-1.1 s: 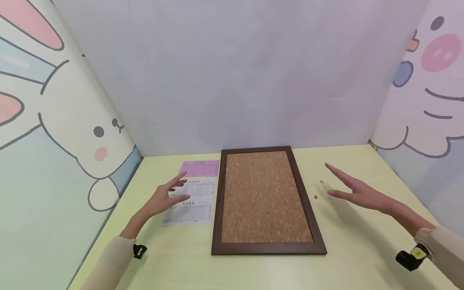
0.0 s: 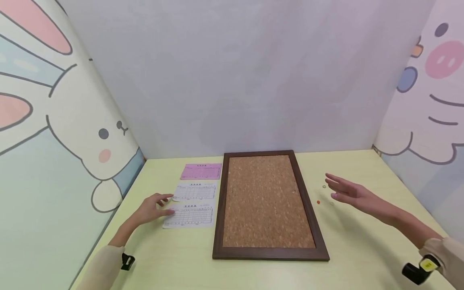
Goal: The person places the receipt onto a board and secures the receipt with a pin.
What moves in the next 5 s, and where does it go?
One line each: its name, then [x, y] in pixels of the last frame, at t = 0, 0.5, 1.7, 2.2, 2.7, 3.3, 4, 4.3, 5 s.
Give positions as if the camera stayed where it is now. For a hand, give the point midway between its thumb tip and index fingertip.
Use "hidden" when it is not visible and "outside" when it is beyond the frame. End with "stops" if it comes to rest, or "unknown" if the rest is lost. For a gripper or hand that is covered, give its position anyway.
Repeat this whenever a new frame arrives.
white paper receipt: [189, 216] [189, 216] [189, 216] [189, 217] [190, 213] [191, 214] [191, 211] [189, 210] [187, 197]
right hand: [334, 186] [333, 188] [332, 191] [330, 190] [328, 189] [324, 189] [318, 189] [321, 188] [318, 185]

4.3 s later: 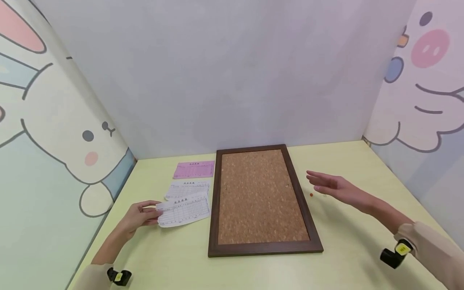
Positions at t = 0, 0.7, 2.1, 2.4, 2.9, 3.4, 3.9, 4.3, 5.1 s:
white paper receipt: [183, 210] [180, 197] [187, 185] [192, 186] [196, 184] [202, 182] [210, 188] [213, 188] [219, 187]
left hand: [159, 211] [156, 205] [162, 193] [166, 193] [171, 190] [178, 188] [185, 191] [187, 192] [194, 191]
right hand: [314, 182] [311, 179] [309, 180] [309, 180] [310, 179] [307, 180] [307, 181] [302, 180] [292, 182]

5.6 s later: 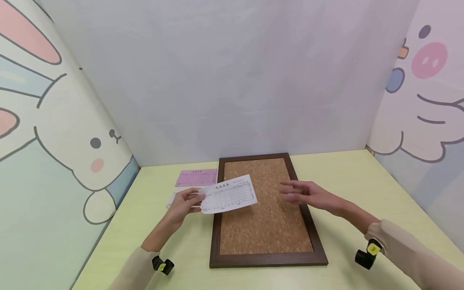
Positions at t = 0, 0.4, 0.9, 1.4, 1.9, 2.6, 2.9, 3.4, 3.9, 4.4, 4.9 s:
white paper receipt: [228, 194] [232, 194] [235, 191] [241, 192] [247, 196] [253, 200] [255, 200] [256, 196] [258, 192] [258, 189] [261, 188]
left hand: [203, 197] [207, 196] [210, 194] [217, 193] [224, 195] [231, 199] [231, 200] [233, 203] [236, 197] [236, 193] [239, 192]
right hand: [286, 191] [283, 191] [280, 191] [277, 192] [274, 193] [274, 198] [276, 197] [278, 196] [282, 193] [284, 192] [287, 189]

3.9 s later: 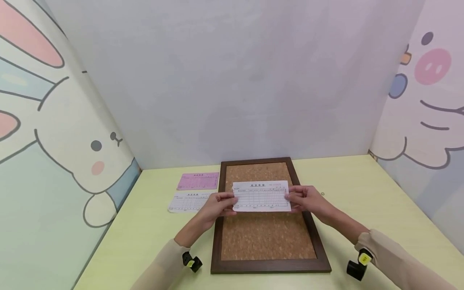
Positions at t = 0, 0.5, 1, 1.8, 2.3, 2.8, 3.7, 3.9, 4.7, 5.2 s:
white paper receipt: [261, 197] [260, 193] [263, 193] [260, 191] [259, 188] [259, 182] [261, 179] [261, 179] [259, 174] [258, 172]
left hand: [239, 201] [238, 198] [242, 196] [237, 194] [236, 193] [236, 186] [238, 183] [239, 184] [238, 178] [238, 176]
right hand: [285, 198] [287, 197] [290, 194] [287, 193] [286, 190] [286, 184] [287, 181] [288, 181] [282, 175] [280, 172]

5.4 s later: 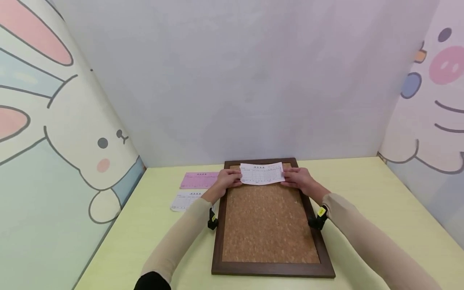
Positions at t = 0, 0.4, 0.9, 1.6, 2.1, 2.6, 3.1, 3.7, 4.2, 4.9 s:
right hand: [284, 174] [284, 176] [281, 179] [283, 179] [291, 178] [312, 189] [331, 196] [331, 199] [331, 199] [327, 200]

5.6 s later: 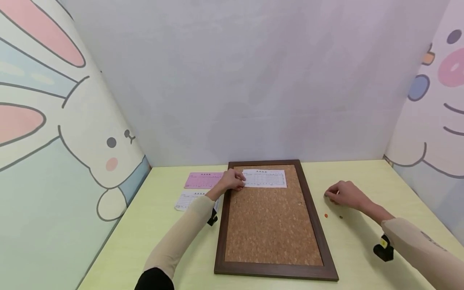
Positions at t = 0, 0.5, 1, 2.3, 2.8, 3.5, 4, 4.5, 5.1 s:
small metallic pin: [325, 197] [325, 196] [327, 198] [295, 173] [283, 169] [272, 170] [272, 170] [267, 170] [260, 170]
right hand: [328, 199] [328, 199] [331, 202] [298, 174] [286, 171] [274, 172] [274, 172] [269, 171] [262, 172]

